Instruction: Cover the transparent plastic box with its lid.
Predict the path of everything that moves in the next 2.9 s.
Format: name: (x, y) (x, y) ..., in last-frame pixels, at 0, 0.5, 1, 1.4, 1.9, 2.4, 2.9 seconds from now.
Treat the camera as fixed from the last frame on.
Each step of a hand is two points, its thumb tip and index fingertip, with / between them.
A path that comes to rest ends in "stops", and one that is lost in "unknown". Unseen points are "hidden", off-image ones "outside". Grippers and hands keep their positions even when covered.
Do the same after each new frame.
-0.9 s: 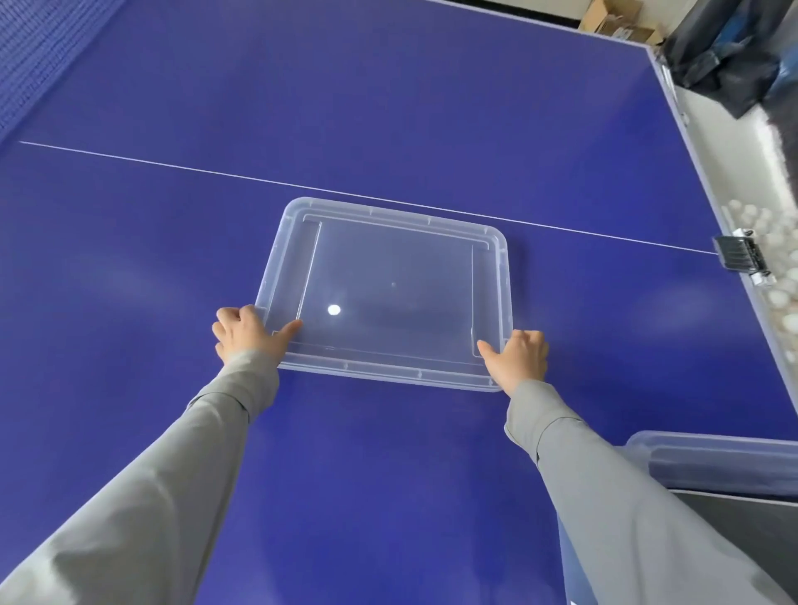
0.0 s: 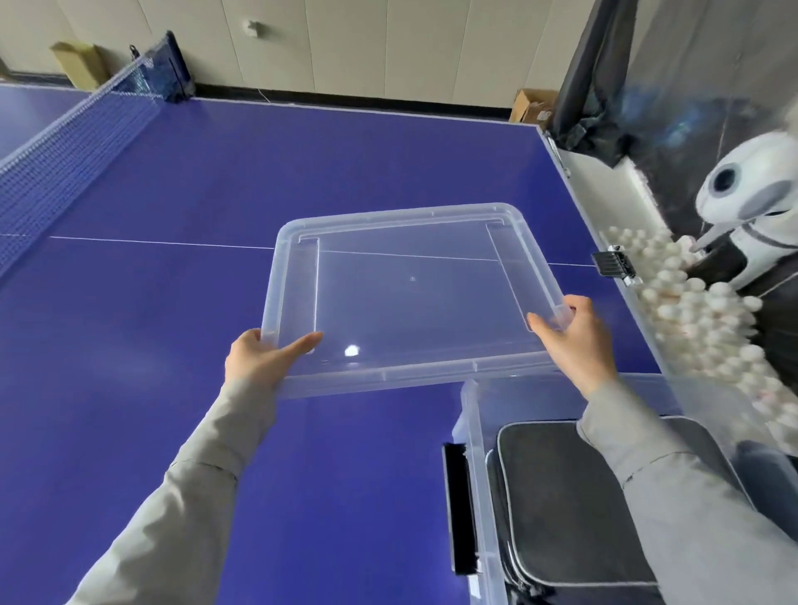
transparent plastic lid: (413, 293) (640, 425) (681, 511) (674, 522) (652, 512) (661, 517) (663, 516)
left hand: (319, 333)/(286, 347) (550, 492)/(491, 487) (571, 597)/(524, 593) (565, 599)/(482, 551) (538, 569)/(481, 539) (543, 566)/(491, 535) (545, 567)/(490, 522)
right hand: (531, 314)/(562, 301) (788, 473)/outside outside outside outside outside outside

